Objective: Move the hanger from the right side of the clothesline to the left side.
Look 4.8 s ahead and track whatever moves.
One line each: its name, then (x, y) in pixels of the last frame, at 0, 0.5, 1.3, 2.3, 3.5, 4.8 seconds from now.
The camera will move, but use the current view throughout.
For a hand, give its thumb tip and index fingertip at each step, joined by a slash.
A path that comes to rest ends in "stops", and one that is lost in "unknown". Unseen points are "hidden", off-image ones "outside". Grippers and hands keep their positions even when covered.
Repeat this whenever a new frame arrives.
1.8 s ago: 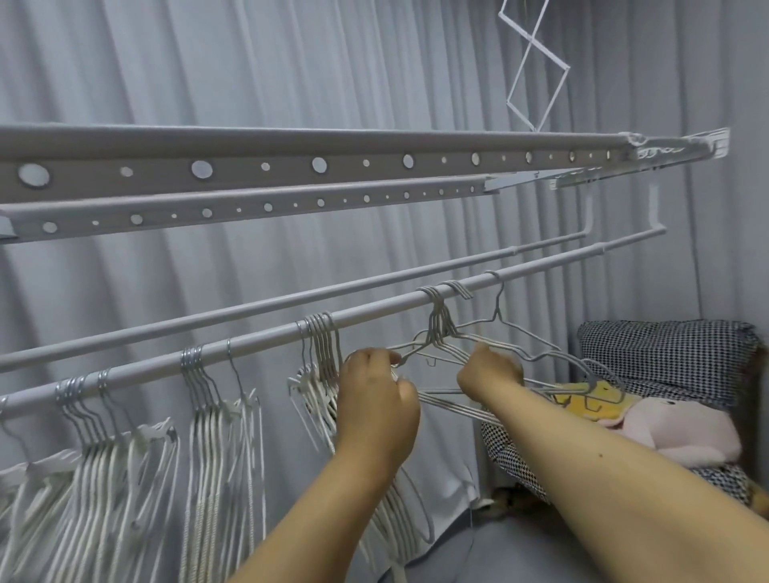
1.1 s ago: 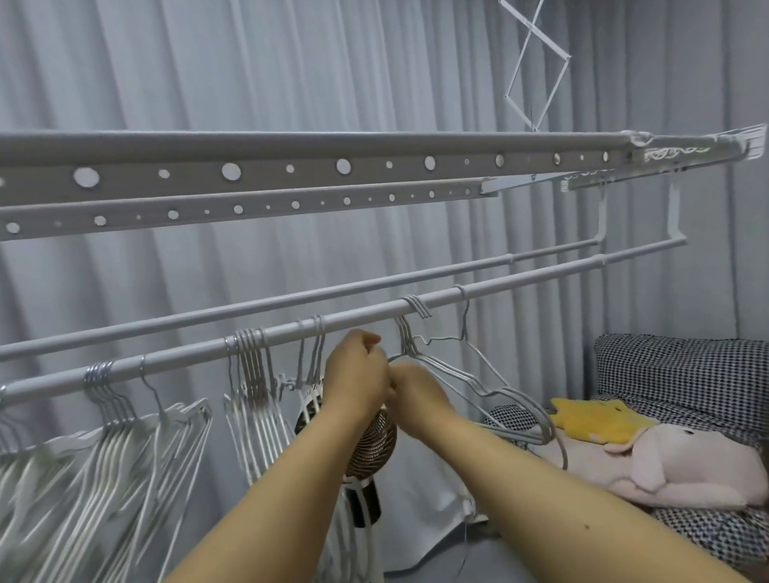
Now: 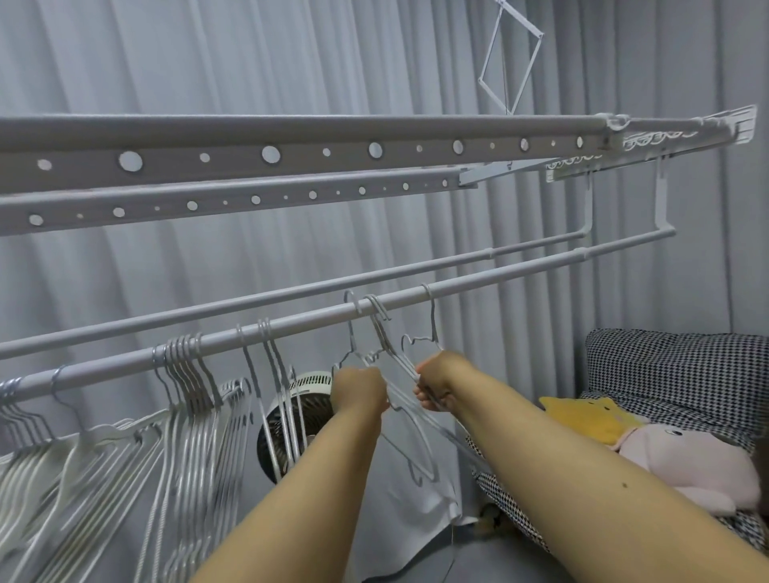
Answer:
gray wire hanger: (392, 407) (378, 416) (399, 409) (339, 440) (358, 439) (319, 435)
gray wire hanger: (432, 395) (432, 395) (432, 395) (432, 395) (432, 395) (413, 395)

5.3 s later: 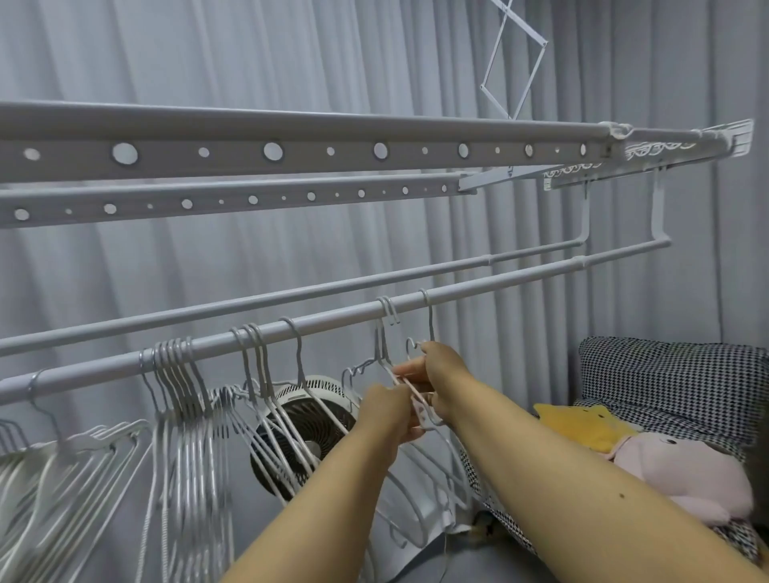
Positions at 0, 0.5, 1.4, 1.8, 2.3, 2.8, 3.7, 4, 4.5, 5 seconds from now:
gray wire hanger: (415, 415) (380, 412) (383, 411) (423, 427) (377, 433) (339, 447) (315, 434) stops
gray wire hanger: hidden (428, 394) (407, 409) (407, 409) (407, 409) (407, 409) (391, 412) (395, 419) (394, 394) (304, 466)
left hand: (410, 390)/(421, 397) (371, 379)/(377, 377) (311, 430)/(320, 417) (292, 441)/(306, 438) (300, 436)/(317, 426) (286, 430)/(301, 414) (345, 401)/(350, 383) (411, 422)/(402, 423) (370, 373)/(372, 361) (319, 367)/(342, 352)
right hand: (421, 346)/(391, 378) (427, 341)/(419, 368) (455, 357)/(439, 375) (499, 386)/(489, 402) (394, 358)/(386, 363) (317, 367)/(305, 364) (384, 338)/(404, 343) (395, 342)/(401, 372) (408, 346)/(417, 376) (405, 360)/(419, 383)

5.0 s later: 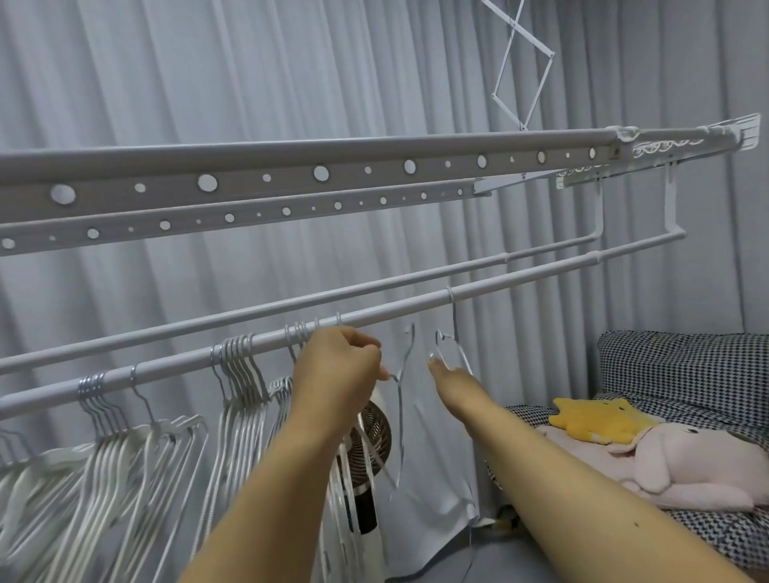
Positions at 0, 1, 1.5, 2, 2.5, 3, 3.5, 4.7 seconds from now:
gray wire hanger: (384, 415) (464, 419) (432, 403) (394, 411) (403, 414) (400, 422) (435, 414) (441, 417)
gray wire hanger: (469, 385) (469, 385) (469, 385) (469, 385) (469, 385) (469, 385) (522, 379) (493, 407)
left hand: (365, 356)/(384, 343) (363, 414)/(353, 392) (351, 431)/(351, 420) (348, 426)/(353, 410) (355, 418)/(357, 404) (365, 403)/(366, 400) (440, 423)/(402, 413) (434, 421)/(445, 407)
right hand: (434, 351)/(446, 374) (528, 377)/(515, 399) (473, 349)/(468, 368) (380, 354)/(379, 346) (385, 350)/(378, 339) (379, 366)/(375, 356) (457, 386)/(464, 360) (485, 404)/(467, 404)

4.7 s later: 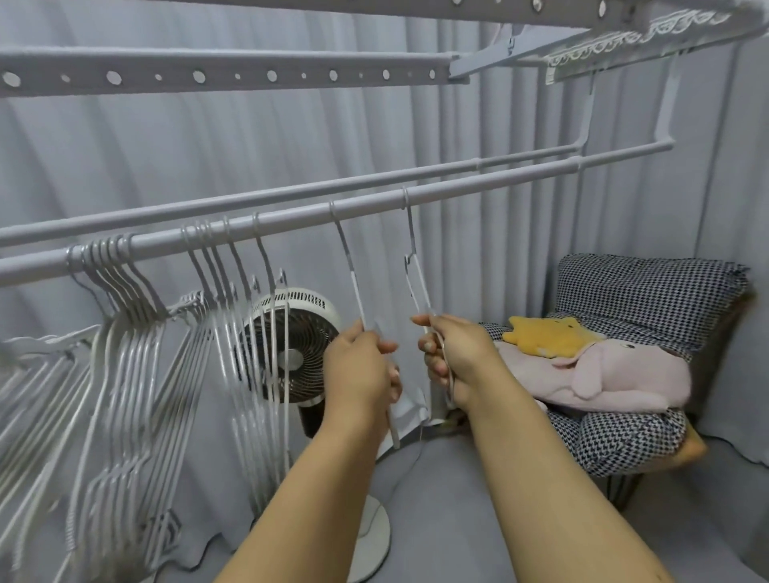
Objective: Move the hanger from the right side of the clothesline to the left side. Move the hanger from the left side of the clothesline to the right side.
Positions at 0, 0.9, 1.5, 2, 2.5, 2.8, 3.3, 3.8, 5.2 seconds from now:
gray wire hanger: (254, 355) (254, 355) (254, 355) (254, 355) (254, 355) (254, 355) (254, 355) (254, 355) (287, 342)
gray wire hanger: (278, 355) (278, 355) (278, 355) (278, 355) (278, 355) (278, 355) (278, 355) (278, 355) (304, 331)
gray wire hanger: (371, 337) (489, 289) (547, 273) (556, 272) (557, 273) (556, 274) (561, 266) (570, 255) (570, 255)
gray wire hanger: (433, 325) (569, 270) (603, 257) (597, 259) (590, 261) (587, 263) (578, 253) stops
left hand: (371, 340)/(384, 325) (535, 273)/(518, 258) (600, 251)/(620, 233) (619, 252)/(615, 230) (618, 251)/(607, 230) (616, 249)/(620, 240) (632, 237)/(632, 247) (496, 262)/(509, 275) (279, 361)/(261, 333)
right hand: (433, 321)/(413, 321) (585, 263)/(572, 265) (627, 246)/(614, 248) (625, 248)/(615, 249) (622, 252)/(613, 250) (622, 251)/(613, 250) (645, 223)/(640, 234) (518, 244)/(522, 253) (283, 346)/(284, 375)

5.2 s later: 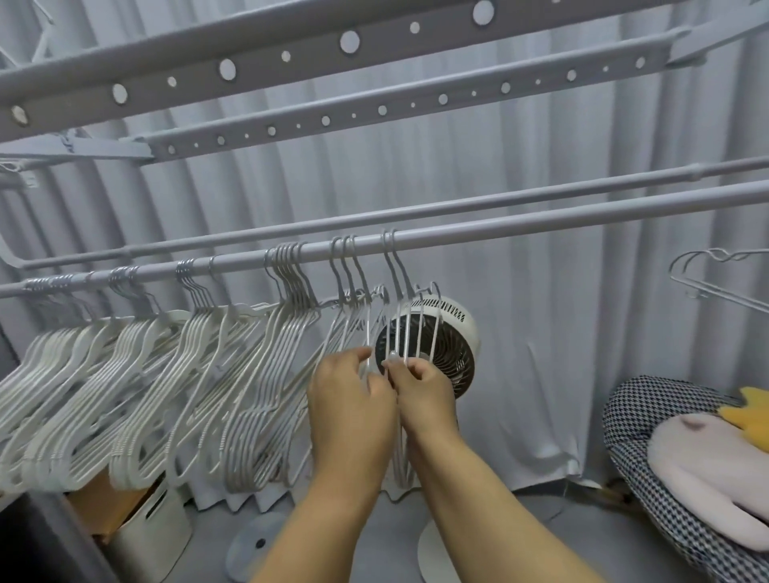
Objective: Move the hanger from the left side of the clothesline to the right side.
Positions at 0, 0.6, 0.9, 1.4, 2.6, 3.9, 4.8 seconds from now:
gray wire hanger: (400, 349) (437, 359) (500, 363) (648, 343) outside outside outside
gray wire hanger: (418, 343) (482, 355) (562, 355) (710, 344) outside outside outside
left hand: (372, 366)/(366, 338) (439, 360)/(467, 365) (498, 358)/(490, 315) (655, 353)/(634, 303) outside outside (512, 319)/(509, 329)
right hand: (387, 353)/(383, 378) (476, 347)/(465, 343) (552, 342)/(549, 320) (709, 327)/(688, 307) outside outside (555, 308)/(544, 326)

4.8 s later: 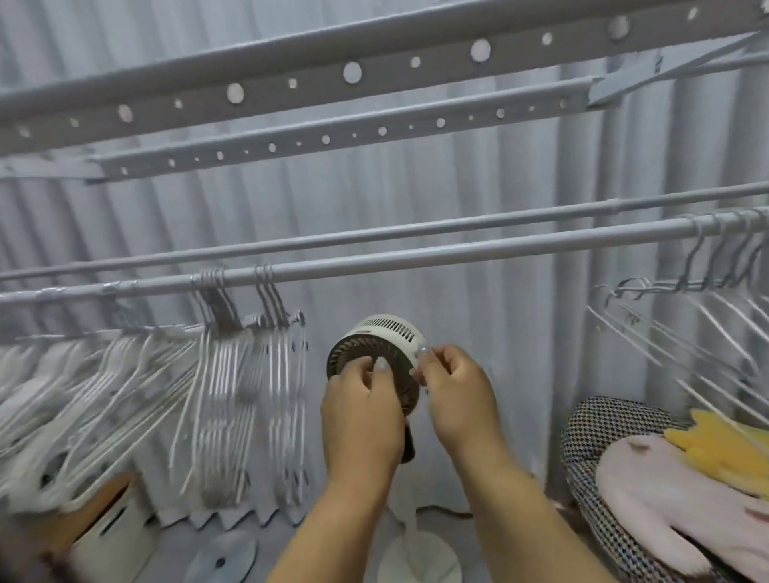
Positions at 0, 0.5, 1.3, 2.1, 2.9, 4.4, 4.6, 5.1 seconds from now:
gray wire hanger: (296, 379) (276, 381) (374, 375) (573, 377) (697, 378) (709, 375) (710, 377) (716, 362)
gray wire hanger: (285, 381) (259, 382) (344, 379) (515, 376) (636, 378) (652, 370) (649, 371) (652, 359)
left hand: (379, 352)/(388, 360) (240, 382)/(248, 372) (351, 396)/(363, 383) (517, 394)/(503, 341) (653, 381)/(627, 326) (689, 383)/(653, 325) (684, 381)/(646, 328) (668, 373)/(673, 382)
right hand: (422, 342)/(414, 359) (268, 398)/(265, 409) (366, 380)/(352, 391) (566, 366)/(564, 335) (682, 358)/(668, 328) (694, 360)/(681, 328) (695, 356)/(678, 332) (714, 341)/(722, 314)

